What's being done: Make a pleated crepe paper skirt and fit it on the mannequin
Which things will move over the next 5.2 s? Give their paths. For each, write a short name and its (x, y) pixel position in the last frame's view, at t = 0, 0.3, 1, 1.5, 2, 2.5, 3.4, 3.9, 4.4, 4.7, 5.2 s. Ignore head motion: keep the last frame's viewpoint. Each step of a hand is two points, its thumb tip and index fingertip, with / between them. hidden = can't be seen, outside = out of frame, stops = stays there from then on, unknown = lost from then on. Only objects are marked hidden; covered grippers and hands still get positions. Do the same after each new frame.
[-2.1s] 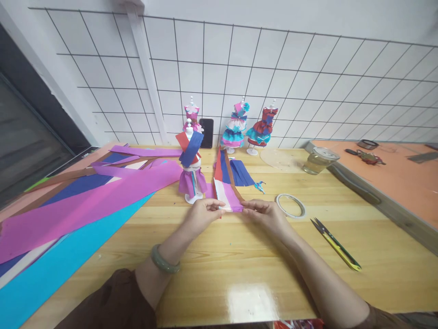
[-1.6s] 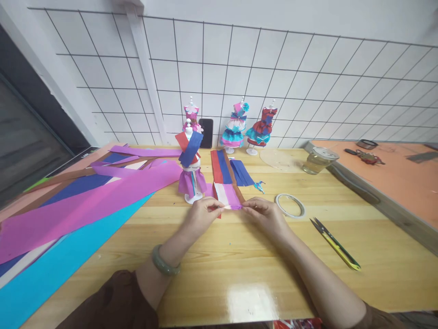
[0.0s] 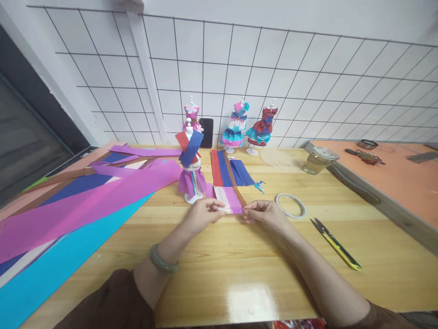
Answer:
left hand: (226, 213)/(225, 207) (226, 211)/(225, 207) (225, 210)/(224, 204) (224, 208)/(224, 207) (223, 207)/(223, 207) (221, 207)/(222, 206) (229, 215)/(231, 214) (223, 212)/(227, 214) (229, 217)/(231, 219) (228, 216)/(231, 217) (226, 214)/(231, 205)
right hand: (244, 212)/(244, 212) (244, 211)/(245, 211) (245, 211)/(245, 207) (245, 209)/(240, 206) (247, 209)/(242, 208) (247, 210)/(241, 210) (244, 213)/(238, 214) (242, 216)/(237, 205) (235, 219)/(231, 217) (236, 218)/(233, 217) (240, 215)/(236, 214)

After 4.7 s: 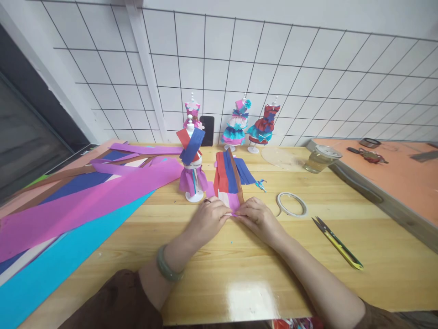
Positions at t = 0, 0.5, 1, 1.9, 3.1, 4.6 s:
left hand: (230, 215)/(233, 216) (227, 213)/(233, 204) (223, 209)/(229, 198) (230, 210)/(231, 205) (229, 210)/(228, 203) (232, 210)/(228, 213)
right hand: (238, 217)/(234, 216) (241, 214)/(238, 212) (244, 211)/(239, 210) (241, 214)/(238, 212) (246, 211)/(242, 213) (249, 209)/(251, 211)

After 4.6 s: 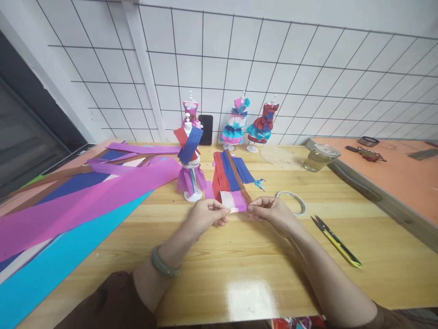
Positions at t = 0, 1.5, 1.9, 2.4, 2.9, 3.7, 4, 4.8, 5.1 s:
left hand: (231, 209)/(226, 212) (233, 210)/(233, 206) (228, 200)/(231, 197) (236, 213)/(230, 195) (237, 215)/(234, 196) (233, 213)/(230, 192) (231, 212)/(231, 194) (227, 209)/(229, 205) (226, 209)/(230, 207)
right hand: (248, 208)/(249, 210) (250, 205)/(250, 200) (250, 204)/(252, 200) (247, 207)/(247, 204) (240, 216)/(237, 196) (243, 213)/(241, 198) (245, 211)/(242, 204) stops

